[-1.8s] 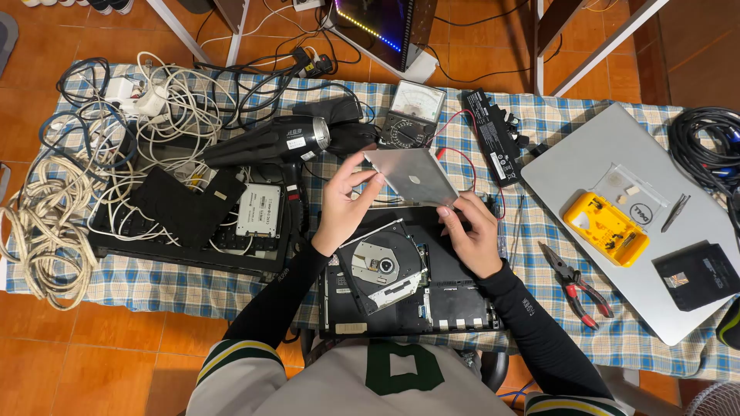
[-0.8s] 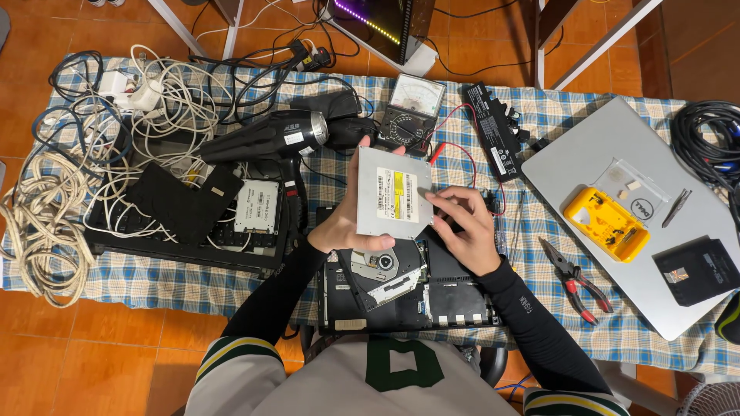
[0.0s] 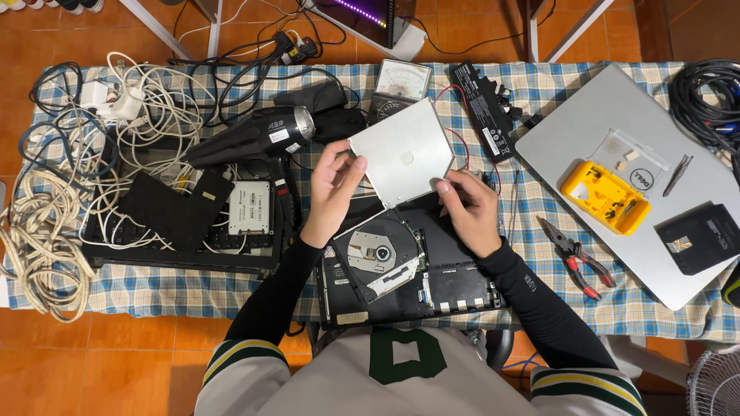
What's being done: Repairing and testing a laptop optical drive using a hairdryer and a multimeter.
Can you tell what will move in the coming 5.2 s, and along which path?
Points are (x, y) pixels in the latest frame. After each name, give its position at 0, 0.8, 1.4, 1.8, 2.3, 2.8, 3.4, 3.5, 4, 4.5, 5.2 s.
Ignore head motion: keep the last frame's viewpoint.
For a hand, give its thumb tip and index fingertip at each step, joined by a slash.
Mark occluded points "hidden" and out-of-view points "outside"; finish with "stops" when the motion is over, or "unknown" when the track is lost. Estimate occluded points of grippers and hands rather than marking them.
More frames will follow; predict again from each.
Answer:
silver optical drive cover: (404, 154) (251, 148) (145, 186) (164, 200) stops
open optical drive mechanism: (378, 255) (378, 255) (378, 255) (378, 255) (387, 221) (392, 229) (459, 147) (458, 143) (432, 148) stops
left hand: (363, 162)/(361, 146) (210, 175)/(197, 160) (141, 209)/(94, 216) (233, 207)/(197, 204) (355, 226)/(333, 201) (355, 206)/(352, 182) (415, 175)/(416, 153) (424, 185)/(419, 162) (426, 176)/(415, 149) (422, 177)/(413, 145) (420, 181)/(412, 148)
right hand: (440, 185)/(438, 175) (432, 168)/(426, 175) (424, 189)/(425, 166) (401, 271)/(392, 189) (406, 262)/(393, 190) (410, 270)/(407, 187) (499, 167)/(481, 169) (500, 160)/(480, 162) (476, 168)/(462, 172) (465, 181)/(457, 172) (463, 197)/(460, 182)

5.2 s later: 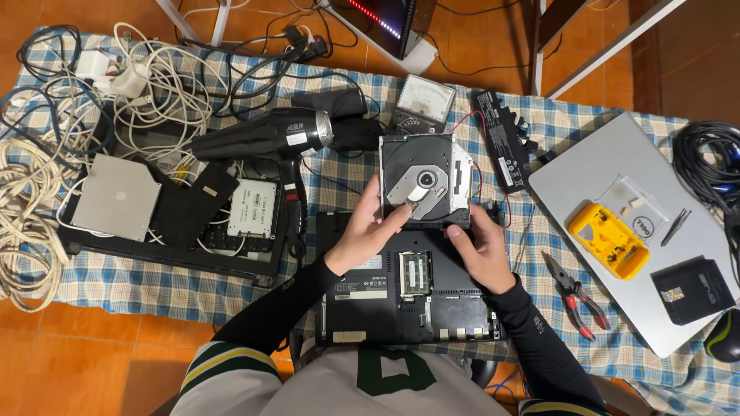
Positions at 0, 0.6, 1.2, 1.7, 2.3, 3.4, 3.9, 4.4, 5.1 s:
open optical drive mechanism: (424, 179) (420, 185) (416, 183) (422, 172) (441, 185) (416, 160) (177, 88) (162, 87) (104, 117)
black hairdryer: (268, 135) (268, 135) (268, 135) (268, 135) (268, 135) (268, 135) (268, 135) (266, 122) (347, 63)
left hand: (410, 210)/(404, 172) (409, 206)/(403, 175) (408, 203)/(398, 172) (397, 208)/(399, 164) (427, 229)/(430, 183) (396, 199)/(396, 154) (222, 151)/(203, 132) (178, 138)/(165, 130) (153, 159)/(121, 163)
right hand: (451, 229)/(450, 212) (442, 237)/(445, 214) (440, 235)/(447, 208) (453, 219)/(474, 179) (451, 214)/(455, 185) (472, 207)/(471, 188) (321, 180)/(325, 145) (272, 178)/(306, 162) (338, 139)/(360, 121)

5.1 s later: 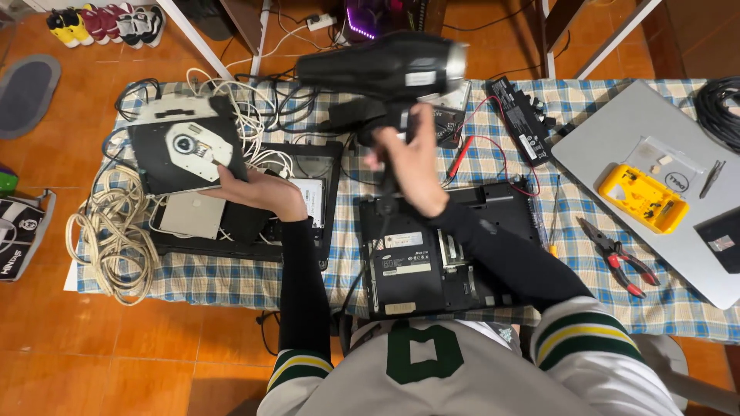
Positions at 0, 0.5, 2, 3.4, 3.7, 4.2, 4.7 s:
open optical drive mechanism: (186, 144) (340, 106) (384, 127) (396, 127) stops
black hairdryer: (385, 66) (527, 111) (548, 146) (545, 150) (548, 150) (547, 147) (541, 149)
left hand: (224, 174)/(196, 183) (322, 140)/(311, 114) (372, 157)/(372, 141) (381, 153)/(384, 134) (381, 153)/(387, 134) stops
right hand: (379, 131)/(396, 116) (509, 162)/(508, 155) (522, 188)/(515, 193) (523, 192)/(516, 196) (524, 192)/(516, 196) (524, 189)/(514, 192) (518, 193)/(510, 196)

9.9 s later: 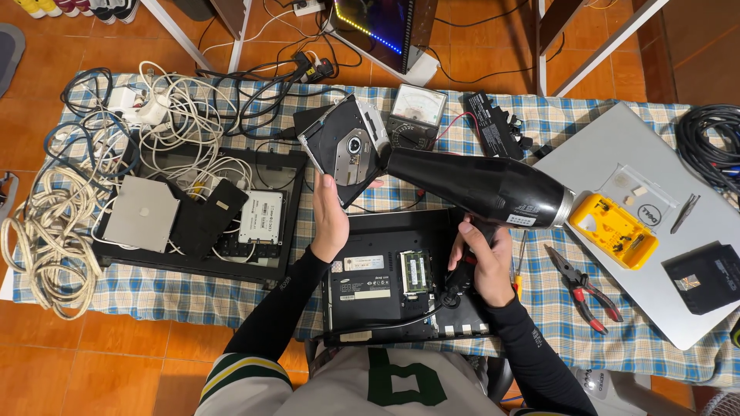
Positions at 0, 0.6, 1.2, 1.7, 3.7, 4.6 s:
open optical drive mechanism: (347, 149) (346, 148) (344, 147) (339, 145) (316, 140) (311, 142)
black hairdryer: (484, 187) (482, 186) (479, 188) (479, 189) (468, 192) (468, 194)
left hand: (326, 176)/(338, 149) (326, 175)/(335, 146) (325, 176)/(337, 151) (323, 177)/(324, 147) (314, 176)/(302, 144) (306, 179)/(299, 157)
right hand: (466, 226)/(462, 226) (465, 226)/(460, 227) (463, 227)/(458, 230) (462, 228)/(456, 232) (456, 233)/(450, 232) (455, 233)/(450, 234)

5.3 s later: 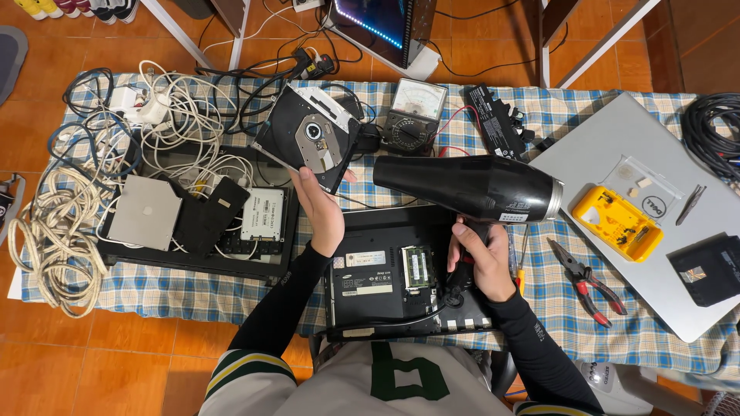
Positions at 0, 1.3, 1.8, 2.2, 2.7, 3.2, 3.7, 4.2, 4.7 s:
open optical drive mechanism: (309, 135) (311, 136) (312, 136) (319, 137) (320, 138) (314, 135) (318, 136) (325, 136) (341, 137)
black hairdryer: (473, 186) (480, 184) (482, 183) (483, 182) (484, 182) (488, 182) (496, 180) stops
left hand: (306, 173)/(309, 151) (349, 180)/(301, 148) (351, 180)/(303, 146) (356, 179)/(307, 145) (355, 183)/(306, 146) (352, 180)/(305, 145) (355, 181)/(303, 146) (359, 183)/(312, 144) (367, 188)/(320, 144)
right hand: (458, 227)/(454, 228) (464, 223)/(459, 224) (464, 223)/(460, 223) (465, 222)/(462, 221) (465, 222)/(462, 221) (470, 221)/(466, 220) stops

